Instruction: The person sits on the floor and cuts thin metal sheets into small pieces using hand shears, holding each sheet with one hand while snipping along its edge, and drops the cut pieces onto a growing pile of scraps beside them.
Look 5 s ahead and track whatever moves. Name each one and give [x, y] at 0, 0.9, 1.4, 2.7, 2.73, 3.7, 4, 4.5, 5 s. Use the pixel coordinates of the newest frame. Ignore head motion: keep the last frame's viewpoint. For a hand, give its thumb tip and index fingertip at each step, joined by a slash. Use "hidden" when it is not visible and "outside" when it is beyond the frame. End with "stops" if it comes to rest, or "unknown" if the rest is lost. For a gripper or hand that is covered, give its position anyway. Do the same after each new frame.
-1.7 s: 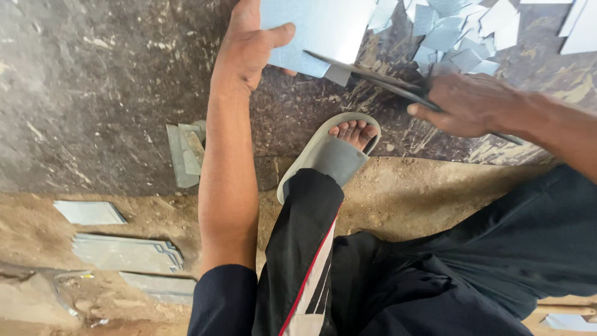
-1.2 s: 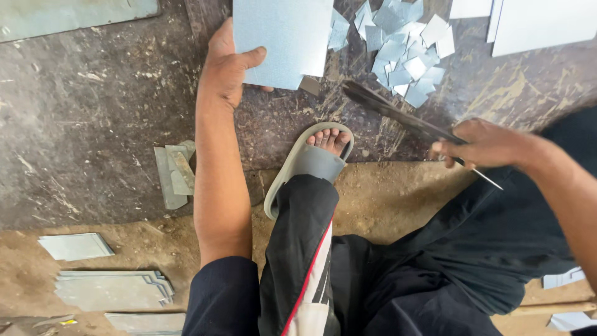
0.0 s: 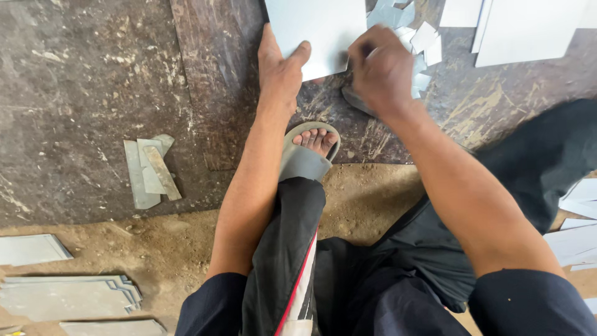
large metal hand shears: [366, 105] [366, 105] [366, 105] [366, 105] [366, 105] [395, 121] [388, 128] [374, 112] [371, 91]
galvanized sheet with notched corners: [317, 30] [317, 35] [320, 33] [277, 47] [277, 47] [259, 41] [246, 39] [234, 34] [240, 2]
left hand: [308, 40]/[297, 22] [305, 45]/[295, 27] [308, 49]/[300, 23] [303, 99]/[312, 83] [305, 99]/[314, 83] [299, 79]/[300, 59] [296, 72]/[300, 55] [287, 61]/[296, 49] [298, 10]/outside
right hand: [342, 34]/[348, 45] [361, 39]/[364, 48] [336, 73]/[340, 73] [351, 78]/[348, 74] [354, 79]/[348, 75] [417, 155]/[433, 140] [410, 154]/[426, 150] [376, 165]/[384, 173] [371, 147]/[366, 134]

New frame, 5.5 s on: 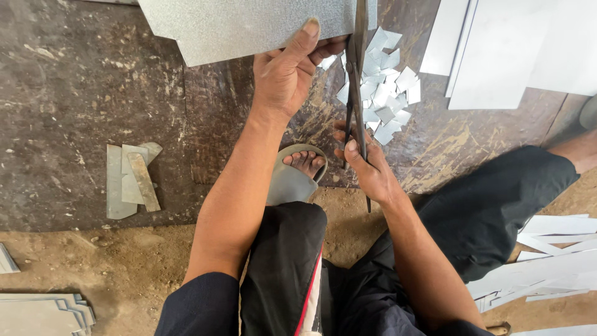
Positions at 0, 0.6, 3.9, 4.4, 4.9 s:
large metal hand shears: [355, 89] [353, 78] [341, 128] [348, 113] [358, 152]
galvanized sheet with notched corners: [257, 17] [247, 4] hidden hidden [334, 48]
right hand: [348, 140]/[338, 125] [345, 129]/[338, 135] [356, 157]/[364, 160] [357, 152]/[361, 153] [359, 183]/[355, 186]

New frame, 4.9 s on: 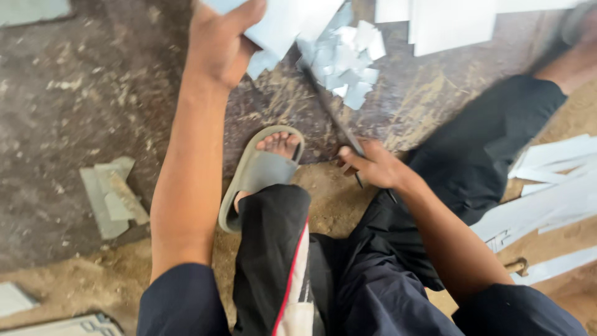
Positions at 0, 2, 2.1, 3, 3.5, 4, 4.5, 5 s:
large metal hand shears: [336, 121] [313, 119] stops
galvanized sheet with notched corners: [278, 15] outside stops
rectangular galvanized sheet: [454, 21] hidden hidden outside outside [430, 9] [89, 76] [90, 88]
bunch of small metal scraps: [262, 63] [262, 63] [262, 63] [262, 63] [262, 63] [262, 63] [264, 43] [332, 36]
left hand: [262, 1]/outside outside outside [209, 111]/[176, 91] [180, 122]/[150, 106] [265, 82]/[267, 57] [108, 112]/[92, 99] [102, 125]/[86, 110]

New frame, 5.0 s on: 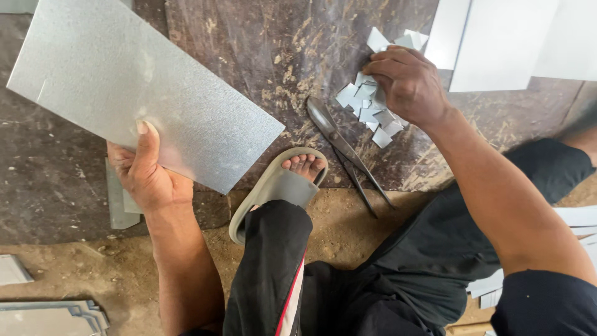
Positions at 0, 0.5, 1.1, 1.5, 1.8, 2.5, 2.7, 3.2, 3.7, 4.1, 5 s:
large metal hand shears: [343, 147] [343, 147] [343, 147] [343, 147] [343, 147] [343, 147] [343, 147] [343, 147] [343, 159] [357, 165] [364, 135]
rectangular galvanized sheet: [140, 89] [187, 72] [330, 58] [338, 90] [297, 31] [292, 71] [295, 79] [295, 82] [297, 80] [298, 76] [310, 59]
left hand: [146, 128]/[133, 111] [199, 105]/[178, 79] [282, 72]/[279, 69] [291, 80]/[280, 72] [286, 75]/[274, 58] [285, 90]/[273, 60] [287, 93]/[274, 62] [293, 101]/[274, 67] [294, 100]/[274, 62] [296, 100]/[274, 62] [311, 88]/[281, 47]
right hand: [361, 64]/[362, 76] [339, 121]/[346, 90] [324, 45]/[318, 33] [300, 58]/[317, 37] [317, 56]/[317, 46] [324, 105]/[335, 93] [331, 123]/[350, 87] [339, 129]/[359, 96] [352, 189]/[363, 184] [357, 204]/[358, 212] [353, 182]/[346, 165]

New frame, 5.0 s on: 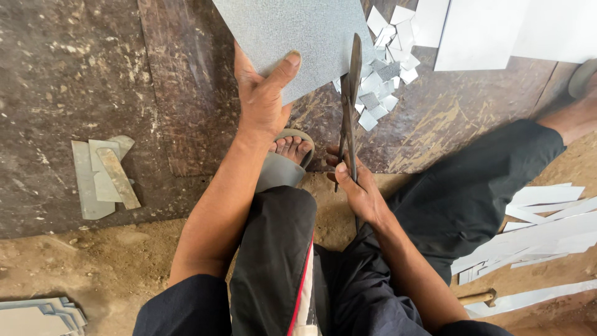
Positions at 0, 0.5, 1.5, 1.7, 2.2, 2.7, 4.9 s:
large metal hand shears: [349, 117] [346, 119] [351, 117] [350, 114] [346, 141] [345, 137] [325, 119]
rectangular galvanized sheet: [294, 33] [293, 32] [284, 32] [287, 30] [247, 37] [239, 63] hidden
left hand: [296, 64]/[263, 20] [294, 66]/[264, 22] [293, 78]/[261, 33] [295, 74]/[261, 28] [238, 39]/outside [216, 50]/[209, 39] unknown
right hand: [339, 164]/[332, 148] [339, 168]/[334, 140] [333, 152]/[334, 161] [331, 148]/[335, 162] [364, 179]/[375, 192] [373, 158]/[404, 164] [352, 137]/[381, 143]

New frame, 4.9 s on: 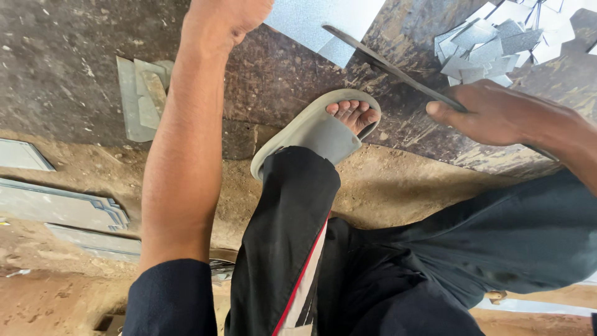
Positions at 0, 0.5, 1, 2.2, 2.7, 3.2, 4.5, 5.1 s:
large metal hand shears: [410, 82] [412, 81] [402, 79] [460, 165] [461, 164] [463, 164] [463, 164] hidden
rectangular galvanized sheet: hidden [325, 10] [329, 17] outside outside outside outside outside
bunch of small metal scraps: hidden hidden hidden [343, 63] [324, 57] [456, 53] hidden hidden
right hand: [433, 109]/[465, 124] [425, 103]/[455, 115] [423, 107]/[456, 127] [453, 200]/[473, 203] [336, 97]/[347, 99] [425, 66]/[441, 42] [366, 46]/outside [372, 31]/outside

